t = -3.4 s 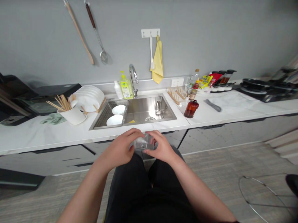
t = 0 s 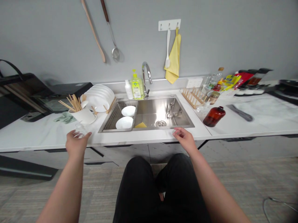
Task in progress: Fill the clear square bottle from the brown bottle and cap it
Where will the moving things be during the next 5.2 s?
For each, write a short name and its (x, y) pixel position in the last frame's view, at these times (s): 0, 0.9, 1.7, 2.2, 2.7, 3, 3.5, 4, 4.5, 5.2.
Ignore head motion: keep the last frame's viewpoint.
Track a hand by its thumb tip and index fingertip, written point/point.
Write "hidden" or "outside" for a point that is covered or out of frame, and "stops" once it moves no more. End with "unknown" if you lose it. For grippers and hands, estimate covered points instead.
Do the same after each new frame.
clear square bottle: (81, 130) (88, 129) stops
clear square bottle: (202, 111) (202, 111) (202, 96) (170, 149) (160, 172) (167, 180) (164, 180) (163, 180) (161, 181) (161, 181)
white pump cap: hidden hidden hidden (176, 142) (161, 167) (172, 181) (166, 181) (164, 184) (160, 182) (160, 182)
left hand: (91, 131)/(78, 133) (147, 127)/(145, 119) (146, 126)/(145, 122) (175, 161)/(169, 135) (166, 189)/(158, 162) (162, 206)/(165, 174) (173, 191)/(165, 180) (176, 196)/(163, 164) (169, 189)/(165, 165) (162, 190)/(160, 170)
right hand: (173, 133)/(173, 130) (210, 104)/(208, 101) (207, 94)/(205, 93) (183, 143)/(180, 143) (155, 205)/(156, 156) (162, 222)/(165, 171) (159, 220)/(163, 171) (161, 213)/(163, 172) (158, 213)/(159, 172) (154, 213)/(158, 173)

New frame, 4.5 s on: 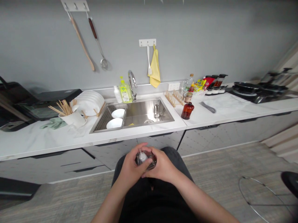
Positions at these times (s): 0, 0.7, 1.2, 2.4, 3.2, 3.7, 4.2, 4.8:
clear square bottle: (146, 161) (145, 162) (144, 161) (143, 160) (148, 151) (149, 138) (152, 137) (151, 136)
white pump cap: (142, 156) (142, 157) (140, 157) (132, 148) (127, 140) (90, 133) (80, 136) (83, 133)
left hand: (149, 160)/(146, 145) (144, 162)/(142, 149) (144, 160)/(145, 149) (134, 150)/(132, 143) (124, 140)/(122, 137) (93, 132)/(88, 133) (86, 132)/(82, 136) (89, 130)/(81, 133)
right hand: (141, 178)/(142, 151) (139, 179)/(142, 152) (139, 179)/(141, 152) (139, 174)/(140, 152) (144, 161)/(145, 144) (145, 145)/(147, 132) (148, 144)/(150, 132) (147, 143)/(149, 131)

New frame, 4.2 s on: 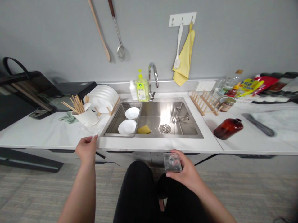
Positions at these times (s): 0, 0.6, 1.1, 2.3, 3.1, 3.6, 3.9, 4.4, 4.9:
clear square bottle: (173, 162) (172, 160) (196, 167) (193, 153) (146, 135) (153, 110) (154, 104) stops
brown bottle: (228, 129) (228, 129) (228, 129) (228, 129) (218, 125) (179, 113) (166, 107) (164, 113) (165, 110)
left hand: (96, 136)/(92, 139) (99, 133)/(92, 135) (161, 130)/(157, 128) (200, 166)/(191, 144) (152, 140)/(141, 129) (157, 116)/(151, 107) (156, 107)/(153, 99) (155, 107)/(152, 100) (156, 107)/(153, 103)
right hand: (166, 173)/(170, 153) (165, 171)/(169, 151) (191, 179)/(193, 156) (221, 149)/(223, 136) (208, 128)/(218, 122) (174, 119)/(176, 109) (163, 112)/(163, 104) (162, 119)/(160, 109) (162, 117)/(161, 107)

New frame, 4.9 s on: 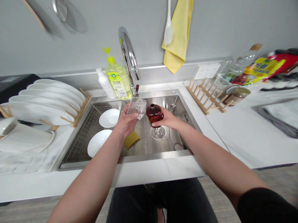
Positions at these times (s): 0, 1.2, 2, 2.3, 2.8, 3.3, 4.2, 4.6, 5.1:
left hand: (140, 115)/(136, 105) (142, 114)/(136, 101) (141, 116)/(134, 100) stops

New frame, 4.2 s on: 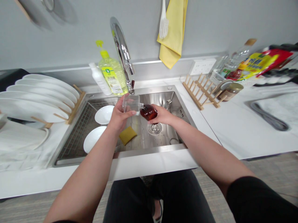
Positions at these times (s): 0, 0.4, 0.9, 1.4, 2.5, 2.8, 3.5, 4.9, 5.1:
right hand: (148, 124)/(146, 109) (148, 124)/(146, 109) (148, 124)/(146, 110) (148, 124)/(147, 111) (150, 125)/(148, 113) stops

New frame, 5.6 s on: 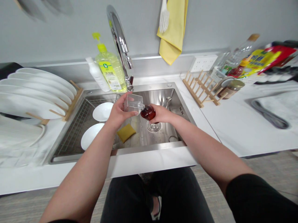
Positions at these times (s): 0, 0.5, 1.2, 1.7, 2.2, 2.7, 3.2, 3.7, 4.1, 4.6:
clear square bottle: (134, 103) (134, 103) (133, 104) (132, 104) (131, 104) (130, 101) (132, 99) (134, 95) (137, 94) (138, 93)
right hand: (150, 124)/(147, 111) (149, 123)/(148, 111) (150, 122)/(148, 111) (149, 124)/(146, 112) (148, 124)/(144, 110) (144, 125)/(141, 110) (142, 124)/(141, 109) (142, 123)/(141, 107) stops

